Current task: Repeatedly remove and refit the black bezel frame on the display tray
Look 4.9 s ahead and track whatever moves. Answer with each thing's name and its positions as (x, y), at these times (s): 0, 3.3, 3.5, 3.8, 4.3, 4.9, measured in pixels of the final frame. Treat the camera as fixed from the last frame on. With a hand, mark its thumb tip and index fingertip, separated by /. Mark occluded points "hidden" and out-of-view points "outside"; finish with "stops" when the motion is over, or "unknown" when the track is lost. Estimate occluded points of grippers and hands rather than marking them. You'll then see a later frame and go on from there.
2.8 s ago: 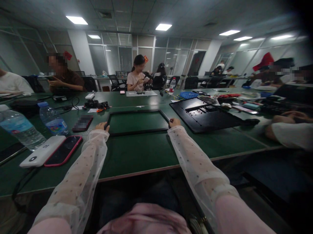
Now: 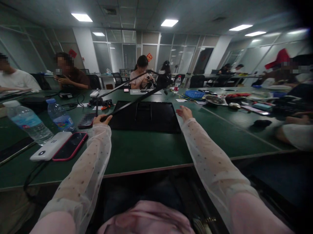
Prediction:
black rectangular bezel frame: (133, 93) (142, 115) stops
left hand: (111, 116)/(107, 116) (111, 124)/(108, 124) (109, 124)/(106, 125) (111, 118)/(109, 116) (129, 124)/(129, 117) (129, 124)/(129, 118)
right hand: (178, 105)/(178, 106) (175, 119)/(175, 115) (173, 119)/(173, 115) (168, 114)/(170, 109) (152, 120)/(153, 114) (151, 120)/(151, 113)

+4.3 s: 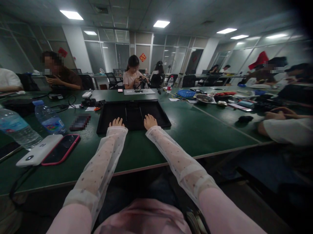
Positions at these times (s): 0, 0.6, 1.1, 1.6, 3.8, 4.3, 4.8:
black rectangular bezel frame: (133, 116) (133, 116) (133, 116) (133, 115) (139, 113) (178, 108) (197, 111)
black plastic display tray: (133, 117) (133, 117) (133, 117) (133, 117) (139, 114) (178, 109) (197, 112)
left hand: (123, 124)/(122, 117) (123, 124)/(123, 119) (122, 124)/(123, 120) (109, 123)/(110, 119) unknown
right hand: (146, 119)/(146, 114) (144, 119)/(144, 113) (146, 119)/(146, 116) (158, 117)/(157, 114) (167, 117)/(169, 111) (194, 122)/(204, 120) (201, 122)/(216, 122)

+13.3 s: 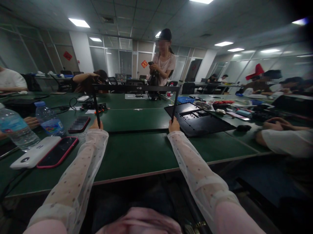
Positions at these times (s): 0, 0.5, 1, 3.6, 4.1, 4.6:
black rectangular bezel frame: (136, 109) (135, 122) (136, 124) (138, 124) stops
right hand: (171, 120)/(173, 116) (168, 125)/(169, 125) (168, 126)/(168, 125) (169, 127)/(168, 123) (171, 127)/(168, 123) (176, 123)/(175, 119)

